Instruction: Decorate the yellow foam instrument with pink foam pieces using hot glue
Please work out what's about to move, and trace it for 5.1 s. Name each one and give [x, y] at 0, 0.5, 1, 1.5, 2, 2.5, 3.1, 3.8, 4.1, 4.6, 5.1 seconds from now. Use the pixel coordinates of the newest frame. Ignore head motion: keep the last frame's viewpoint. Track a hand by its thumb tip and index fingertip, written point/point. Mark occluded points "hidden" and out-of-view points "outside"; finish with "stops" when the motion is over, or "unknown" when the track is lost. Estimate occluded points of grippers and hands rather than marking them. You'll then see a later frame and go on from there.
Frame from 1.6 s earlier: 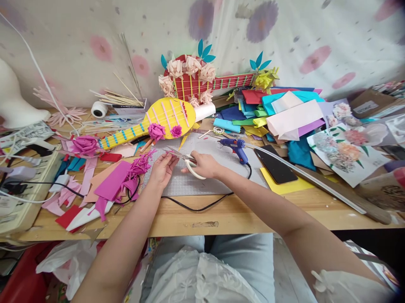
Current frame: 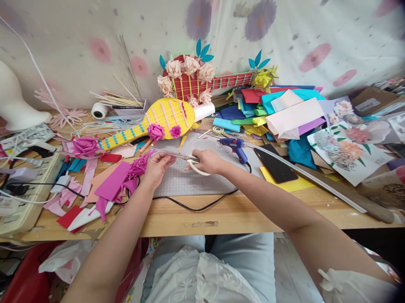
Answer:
white-handled scissors: [190, 160] [190, 161] [191, 161] [187, 148] [187, 153] [186, 157] [189, 149] [190, 152] [193, 160] stops
small pink foam piece: [168, 155] [168, 157] [168, 158] [175, 156] [177, 159] [178, 164] [176, 157] stops
left hand: [173, 155]/[167, 156] [172, 159]/[169, 159] [172, 161]/[168, 162] [177, 158]/[174, 159] [178, 164]/[177, 154] [180, 166]/[179, 163] [178, 159]/[176, 159] [178, 157]/[175, 156] [177, 156]/[173, 157] stops
right hand: [185, 168]/[193, 162] [186, 169]/[194, 163] [187, 169]/[196, 164] [172, 160]/[183, 154] [176, 159]/[180, 159] [178, 165]/[180, 164] [178, 164]/[184, 157] [181, 162]/[190, 156] [188, 169]/[195, 159] stops

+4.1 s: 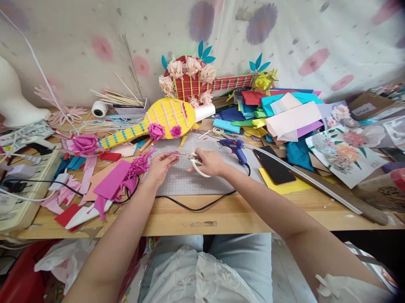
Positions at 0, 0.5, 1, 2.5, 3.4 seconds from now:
white-handled scissors: [193, 160] [191, 160] [192, 160] [194, 151] [205, 147]
small pink foam piece: [176, 154] [175, 154] [175, 154] [174, 157] [195, 154]
left hand: [177, 156]/[173, 156] [177, 155]/[172, 156] [177, 156]/[172, 156] [178, 159]/[175, 159] [197, 167]/[195, 155]
right hand: [188, 168]/[195, 160] [187, 169]/[194, 160] [187, 168]/[195, 160] [183, 162]/[193, 157] [195, 156]/[203, 153]

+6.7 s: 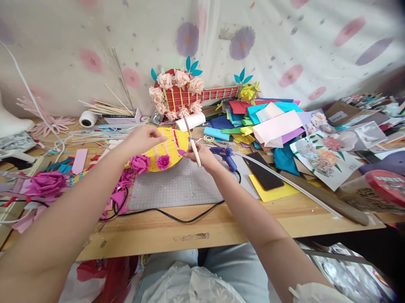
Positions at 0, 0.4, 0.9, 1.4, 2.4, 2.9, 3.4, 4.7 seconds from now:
white-handled scissors: [193, 144] [188, 145] [201, 159] [199, 160] [201, 164] stops
small pink foam piece: [182, 152] [175, 151] [171, 151] [171, 152] [169, 147] [172, 149] stops
left hand: [165, 140]/[158, 142] [176, 150]/[171, 144] [172, 152]/[168, 146] [172, 152]/[169, 147] [167, 149]/[168, 146] [174, 148]/[172, 144] [175, 154]/[170, 144] [167, 147]/[164, 146]
right hand: [180, 155]/[190, 151] [176, 152]/[186, 150] [206, 168]/[207, 165] [203, 163]/[203, 160] [172, 153]/[167, 144] [172, 150]/[178, 141] stops

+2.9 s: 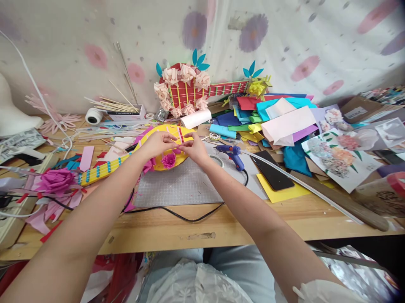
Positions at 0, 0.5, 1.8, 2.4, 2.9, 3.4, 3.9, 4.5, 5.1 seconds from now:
blue hot glue gun: [231, 151] [231, 151] [231, 151] [231, 151] [231, 151] [229, 153] [226, 156] [220, 158] [220, 158]
small pink foam piece: [177, 146] [176, 146] [176, 148] [180, 148] [199, 164] [194, 155] [197, 159] stops
pink foam leaf piece: hidden [178, 150] [177, 149] [180, 152] [172, 144] stops
left hand: [180, 146]/[178, 142] [181, 151]/[175, 142] [172, 145]/[169, 144] [184, 151]/[182, 147] [203, 165]/[202, 162] [195, 155]/[193, 152] [196, 159]/[193, 155] stops
right hand: [177, 148]/[183, 138] [179, 150]/[183, 140] [180, 148]/[186, 138] [184, 150]/[187, 142] [231, 171]/[242, 174] unknown

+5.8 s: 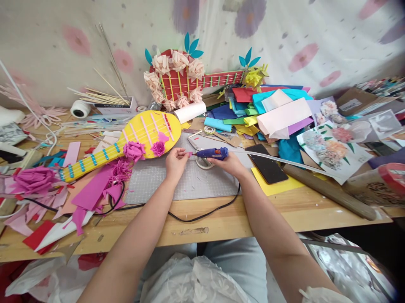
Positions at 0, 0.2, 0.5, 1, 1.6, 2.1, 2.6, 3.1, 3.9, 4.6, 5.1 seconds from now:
blue hot glue gun: [213, 153] [214, 154] [229, 143] [223, 143] [221, 146] [224, 141] [219, 137] stops
small pink foam piece: [190, 154] [190, 154] [188, 152] [191, 152] [148, 139] [141, 142] [139, 139] [139, 142] [144, 150] [151, 153] [150, 152]
left hand: [190, 153]/[185, 151] [190, 153]/[184, 150] [189, 151]/[183, 149] [191, 151]/[184, 149] [147, 139]/[133, 134] [138, 142]/[126, 133] [138, 140]/[127, 128] [140, 143]/[125, 130] [143, 152]/[127, 132] [153, 154]/[144, 139] [153, 154]/[143, 143]
right hand: [207, 160]/[209, 159] [209, 160]/[210, 159] [219, 147]/[223, 147] [217, 150]/[226, 148] [220, 154]/[230, 148] [224, 151]/[225, 145] [222, 145]/[221, 140] [215, 154]/[222, 149] [156, 146]/[158, 132] [158, 145]/[162, 130] [158, 145]/[161, 129]

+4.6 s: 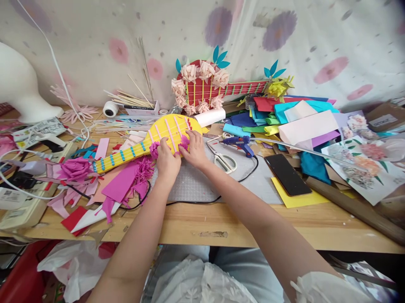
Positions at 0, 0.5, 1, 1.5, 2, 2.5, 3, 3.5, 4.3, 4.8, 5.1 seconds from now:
right hand: [181, 146]/[185, 132] [181, 146]/[184, 131] [180, 146]/[184, 132] [180, 146]/[184, 132] [180, 146]/[184, 132] [180, 146]/[185, 131] [180, 146]/[184, 132] [179, 146]/[184, 132] [180, 144]/[184, 131] [198, 142]/[199, 133] [201, 145]/[201, 141]

